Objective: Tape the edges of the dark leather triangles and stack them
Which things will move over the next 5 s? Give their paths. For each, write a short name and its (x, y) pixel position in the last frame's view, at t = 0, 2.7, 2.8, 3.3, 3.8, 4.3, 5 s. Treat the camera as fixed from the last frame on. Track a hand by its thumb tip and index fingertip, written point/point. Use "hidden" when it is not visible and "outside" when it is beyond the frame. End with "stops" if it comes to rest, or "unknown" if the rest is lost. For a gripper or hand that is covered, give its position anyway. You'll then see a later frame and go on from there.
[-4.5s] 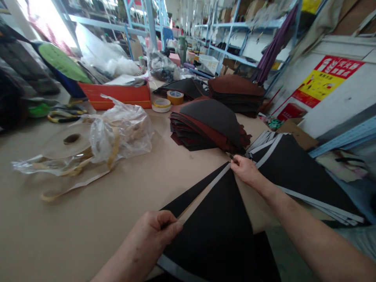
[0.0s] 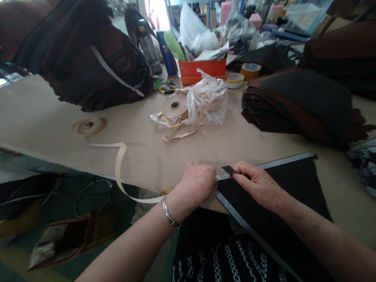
black leather triangle: (317, 92) (317, 92) (317, 92) (306, 81) (297, 76) (260, 158) (265, 152)
double-sided tape strip: (150, 201) hidden hidden hidden (219, 164) (228, 178) (271, 198)
small yellow-handled blade: (230, 171) outside outside (295, 101) (315, 105) (290, 199) (288, 190)
right hand: (234, 174)/(237, 183) outside outside (296, 105)/(299, 98) (323, 102)/(311, 99) (286, 194)/(276, 183) (276, 200)/(279, 204)

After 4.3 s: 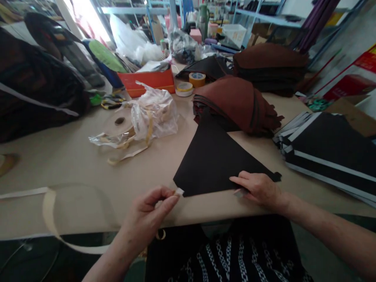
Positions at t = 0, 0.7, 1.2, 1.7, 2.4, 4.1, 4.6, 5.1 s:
double-sided tape strip: (178, 193) (221, 199) (245, 181) (241, 182) (240, 183) (162, 202) (152, 201) (144, 200)
small yellow-handled blade: (241, 192) (233, 186) (284, 164) (286, 166) (281, 169) (268, 172) (267, 172) (257, 171)
left hand: (176, 197)/(175, 203) (221, 202)/(218, 211) (225, 190)/(216, 200) (219, 185)/(205, 195) (218, 184)/(206, 194) unknown
right hand: (238, 188)/(229, 180) (225, 200)/(229, 202) (278, 173)/(279, 175) (283, 174)/(285, 177) (284, 175)/(286, 175) (260, 182)/(263, 184) (258, 183)/(265, 185) (251, 179)/(253, 178)

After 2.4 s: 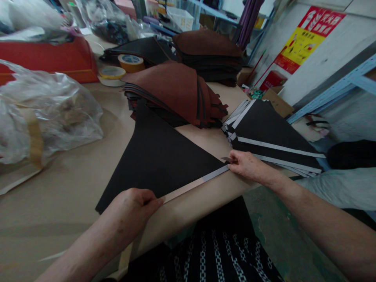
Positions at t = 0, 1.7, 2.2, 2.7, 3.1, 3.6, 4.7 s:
double-sided tape strip: (191, 186) (89, 248) (68, 255) (22, 276) outside outside outside
small yellow-handled blade: (229, 160) (218, 166) (216, 167) (207, 169) (138, 246) (128, 219) (125, 247)
right hand: (232, 165)/(233, 164) (212, 178)/(216, 179) (210, 181)/(217, 181) (202, 178)/(205, 177) (141, 226)/(122, 233) (116, 235)/(118, 225) (116, 237)/(105, 225)

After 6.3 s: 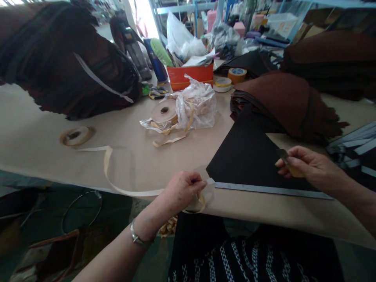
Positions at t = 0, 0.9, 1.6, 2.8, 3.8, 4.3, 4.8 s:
black leather triangle: (253, 157) (266, 193) (262, 199) (263, 205) stops
double-sided tape strip: (156, 192) (227, 197) (245, 196) (284, 193) (250, 170) (251, 169) (248, 171)
small yellow-handled blade: (289, 163) (334, 241) hidden (312, 180) (301, 145) (300, 145) (295, 148)
left hand: (204, 184)/(200, 193) (222, 193)/(218, 202) (239, 196)/(233, 202) (293, 195)/(271, 199) (233, 180)/(219, 189) (233, 178)/(220, 186) (228, 180)/(216, 187)
right hand: (283, 160)/(282, 163) (337, 265)/(328, 264) (288, 173)/(285, 163) (287, 191)/(293, 199) (296, 155)/(298, 157) (295, 153)/(298, 155) (293, 151)/(292, 153)

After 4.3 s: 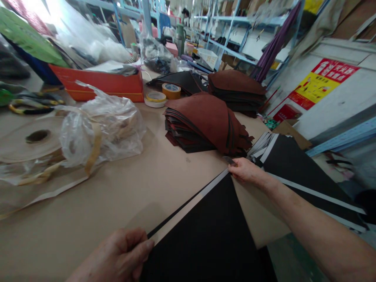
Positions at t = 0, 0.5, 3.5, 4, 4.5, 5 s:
double-sided tape strip: (191, 205) (187, 210) outside outside outside hidden
small yellow-handled blade: (231, 161) (228, 166) (234, 171) (155, 249) (124, 253) outside
left hand: (161, 241)/(145, 262) (155, 249)/(136, 270) unknown
right hand: (229, 170)/(231, 172) (228, 169)/(227, 170) (227, 178)/(232, 170) (144, 256)/(150, 264) (119, 265)/(130, 257) outside

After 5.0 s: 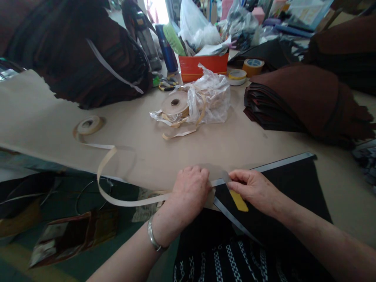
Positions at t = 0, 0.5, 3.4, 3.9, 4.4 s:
reddish-brown leather triangle: (311, 94) (311, 94) (311, 94) (311, 94) (309, 69)
double-sided tape strip: (153, 201) (149, 203) hidden hidden (200, 155)
small yellow-handled blade: (236, 197) (225, 204) outside hidden hidden
right hand: (227, 184)/(224, 187) (223, 193)/(214, 181) (375, 119)/(368, 113) (295, 113)/(293, 99) (329, 94)/(305, 95)

